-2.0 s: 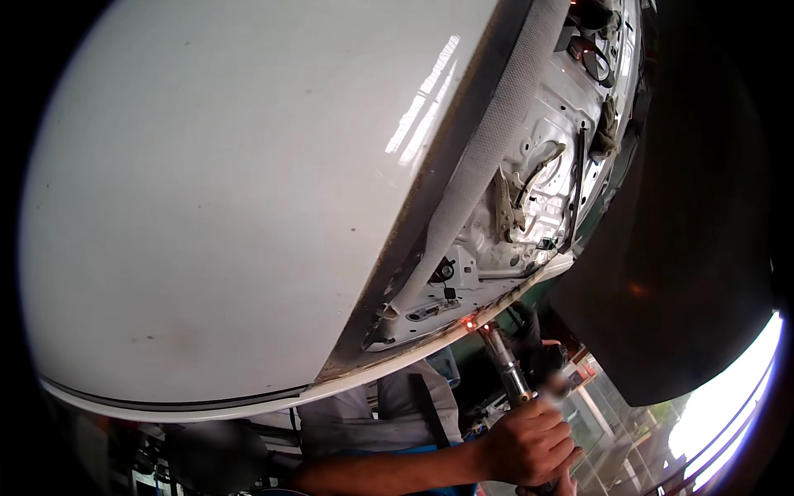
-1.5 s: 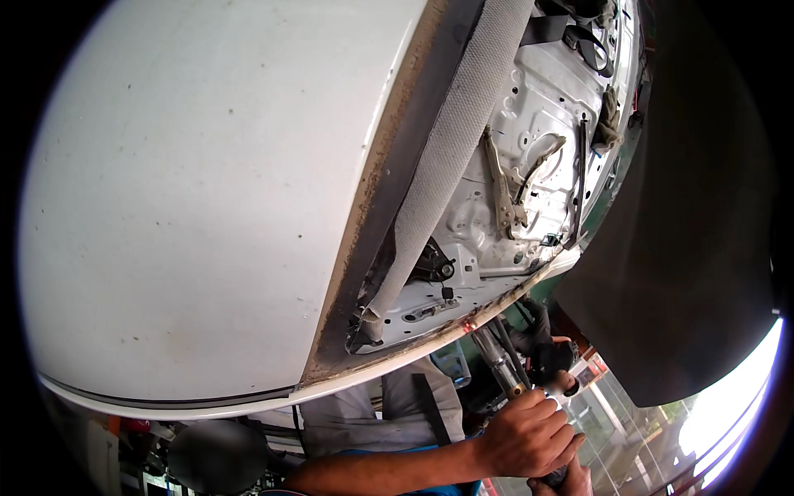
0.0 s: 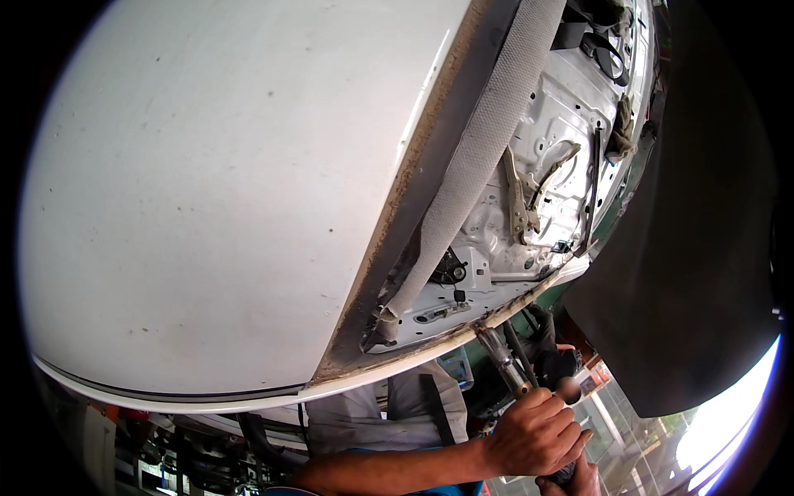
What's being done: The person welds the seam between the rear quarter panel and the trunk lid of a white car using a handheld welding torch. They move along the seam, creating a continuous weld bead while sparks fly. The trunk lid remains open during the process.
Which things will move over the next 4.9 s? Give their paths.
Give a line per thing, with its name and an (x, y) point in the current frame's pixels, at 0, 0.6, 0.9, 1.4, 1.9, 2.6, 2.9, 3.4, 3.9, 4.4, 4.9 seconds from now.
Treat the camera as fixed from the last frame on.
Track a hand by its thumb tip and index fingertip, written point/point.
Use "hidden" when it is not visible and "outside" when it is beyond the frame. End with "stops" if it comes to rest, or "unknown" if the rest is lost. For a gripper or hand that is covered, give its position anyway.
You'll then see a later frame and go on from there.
left hand: (586, 432)/(559, 438) (593, 438)/(570, 440) (592, 430)/(566, 434) (598, 418)/(570, 427) (598, 418)/(573, 424) (599, 416)/(573, 420) stops
right hand: (541, 480)/(565, 440) (544, 480)/(576, 435) (548, 476)/(568, 437) (555, 466)/(568, 440) (560, 463)/(570, 439) (562, 461)/(573, 436) (562, 460)/(574, 434) (566, 459)/(575, 441) stops

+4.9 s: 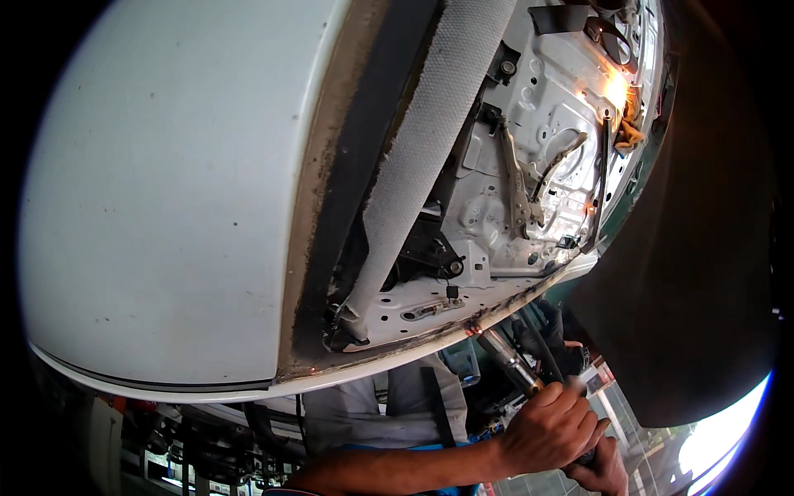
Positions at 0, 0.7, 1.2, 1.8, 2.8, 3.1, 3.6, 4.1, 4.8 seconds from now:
MIG welding torch: (532, 388) (531, 386) (538, 390) (566, 354) (518, 343) (524, 331) (549, 311) (542, 300) (562, 277)
left hand: (601, 422)/(573, 428) (596, 418)/(571, 424) (595, 428)/(580, 424) (394, 396)/(384, 377) (395, 364)/(382, 327) (405, 365)/(382, 331) (421, 351)/(402, 332) (417, 343)/(400, 323) (413, 327)/(408, 310)
right hand: (563, 462)/(577, 450) (562, 461)/(575, 444) (569, 462)/(578, 440) (546, 424)/(562, 402) (519, 407)/(539, 379) (520, 393)/(537, 367) (527, 372)/(539, 354) (521, 359)/(532, 341) (521, 347)/(534, 328)

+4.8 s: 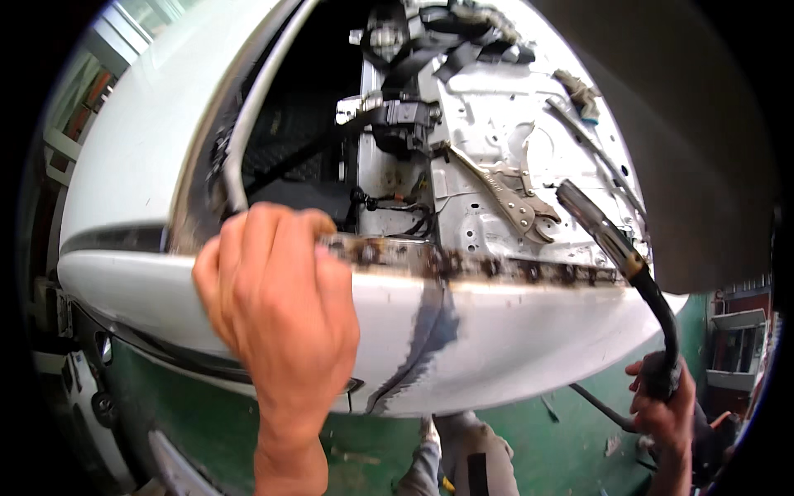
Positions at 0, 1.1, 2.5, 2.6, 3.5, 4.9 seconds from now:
MIG welding torch: (635, 270) (611, 456) (639, 397) (640, 394) (652, 368) (631, 422)
dark metal hammer: (598, 155) (598, 155) (598, 155) (598, 155) (596, 184) (496, 430)
left hand: (317, 248)/(315, 234) (333, 172)/(324, 161) (580, 215)/(579, 201) (564, 187)/(563, 172) (579, 151)/(581, 144) (480, 454)/(476, 440)
right hand: (640, 407)/(647, 370) outside (616, 456)/(627, 433) (619, 452)/(629, 430) (641, 422)/(647, 407) (589, 467)/(596, 452)

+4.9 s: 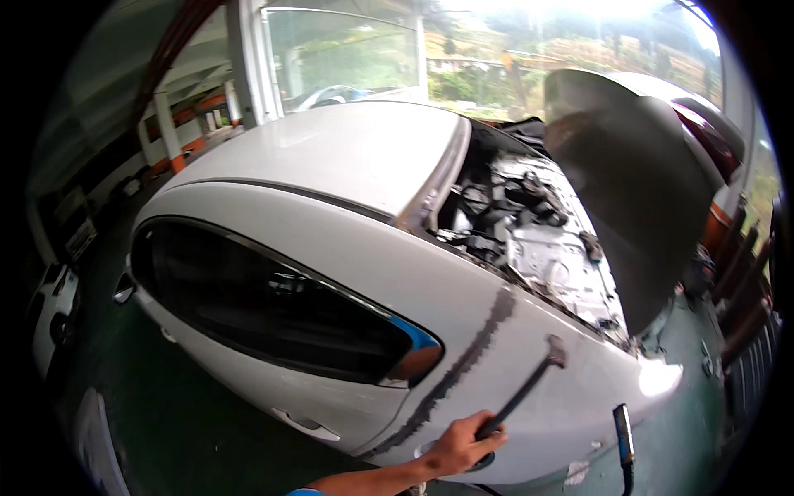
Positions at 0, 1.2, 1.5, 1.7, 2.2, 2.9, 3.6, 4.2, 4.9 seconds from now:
MIG welding torch: (627, 460) (607, 478) (592, 485) (580, 488) (554, 488) (515, 468) (541, 397) (552, 368) (546, 368)
dark metal hammer: (519, 396) (433, 478) (438, 479) (436, 479) (453, 487) (437, 486) stops
left hand: (502, 433)/(498, 430) (446, 474)/(431, 460) (451, 472)/(435, 464) (448, 474)/(431, 464) (465, 489)/(459, 470) outside/(505, 491) (565, 443)/(529, 430) (577, 396)/(539, 391) (559, 400)/(537, 398)
right hand: outside outside outside outside outside outside outside/(525, 486) (508, 476)/(529, 466) (483, 467)/(505, 463)

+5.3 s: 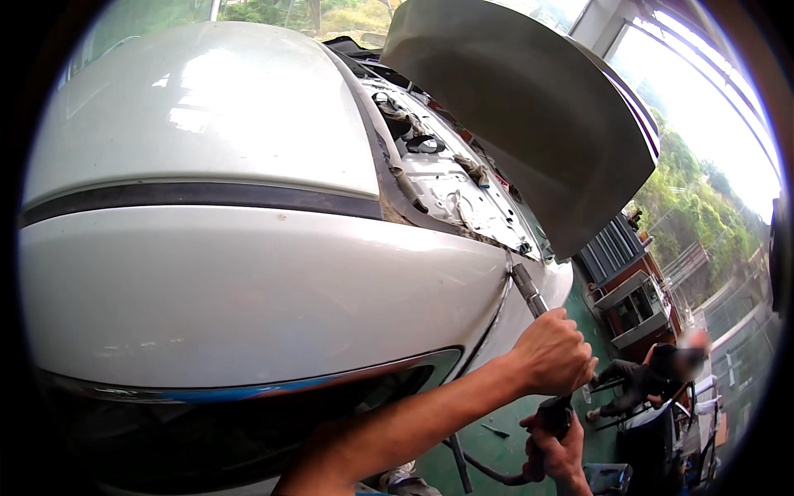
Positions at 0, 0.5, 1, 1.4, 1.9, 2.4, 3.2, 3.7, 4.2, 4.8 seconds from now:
right hand: (535, 428)/(542, 419) (541, 424)/(549, 414) (543, 428)/(552, 410) (544, 428)/(553, 409) (544, 425)/(551, 408) (548, 424)/(554, 405) (547, 428)/(547, 417) (542, 432)/(542, 424) (541, 439)/(541, 431) (537, 444)/(544, 429)

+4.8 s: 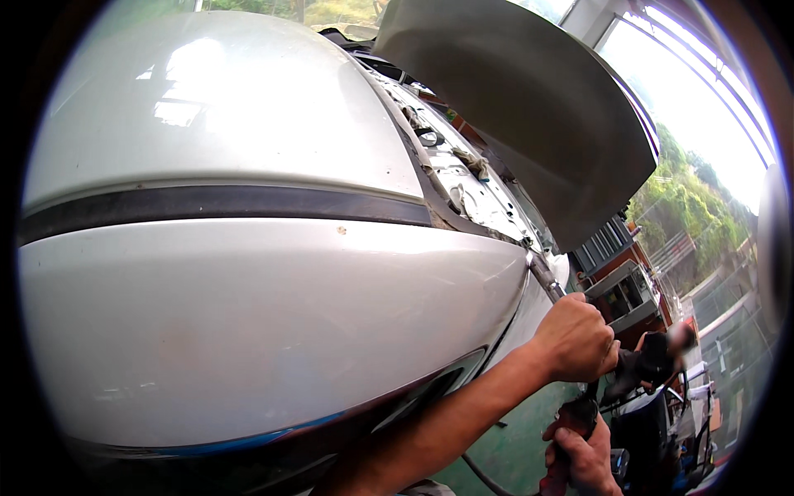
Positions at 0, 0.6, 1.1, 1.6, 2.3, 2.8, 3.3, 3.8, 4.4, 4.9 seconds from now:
MIG welding torch: (571, 317) (569, 328) (565, 320) (574, 317) (572, 320) (572, 339) (550, 325) (557, 317) (565, 313) (570, 312)
left hand: (610, 345)/(584, 352) (608, 358)/(586, 360) (607, 345)/(584, 350) (615, 340)/(591, 346) (616, 337)/(591, 343) (616, 367)/(595, 366) (598, 349)/(579, 352) (605, 337)/(584, 339) (611, 333)/(589, 336) (616, 326)/(595, 331)
right hand: (559, 435)/(563, 419) (553, 436)/(559, 417) (556, 426)/(560, 408) (568, 427)/(569, 406) (571, 427)/(570, 411) (556, 438)/(556, 424) (545, 426)/(546, 406) (562, 413)/(557, 396) (574, 411)/(569, 392) (582, 412)/(576, 393)

